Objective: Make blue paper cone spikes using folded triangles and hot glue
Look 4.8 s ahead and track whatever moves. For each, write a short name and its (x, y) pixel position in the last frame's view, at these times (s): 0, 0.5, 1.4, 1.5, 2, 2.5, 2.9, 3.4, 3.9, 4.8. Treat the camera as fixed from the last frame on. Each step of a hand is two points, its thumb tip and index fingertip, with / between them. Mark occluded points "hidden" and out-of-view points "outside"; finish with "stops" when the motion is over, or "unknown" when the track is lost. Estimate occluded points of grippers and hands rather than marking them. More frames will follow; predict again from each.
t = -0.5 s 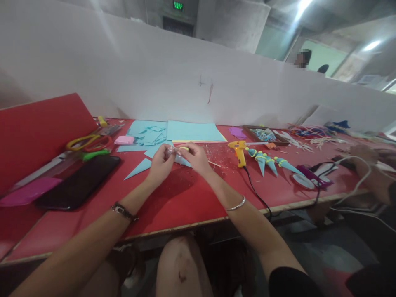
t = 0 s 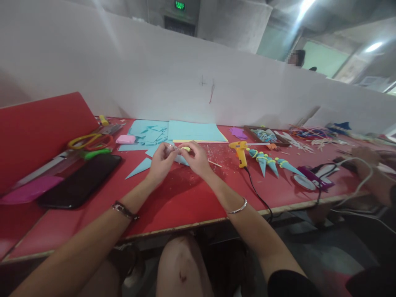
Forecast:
small clear tape roll: (170, 148) (172, 149) (172, 151) (172, 152) (173, 151) (175, 148) stops
left hand: (178, 150)/(173, 151) (180, 151)/(173, 150) (180, 153)/(178, 147) (180, 153)/(179, 152) (177, 151)/(180, 152) (176, 151)/(174, 142) (181, 153)/(180, 153) (180, 152)/(179, 154) (178, 152)/(178, 153) (178, 154)/(177, 157)

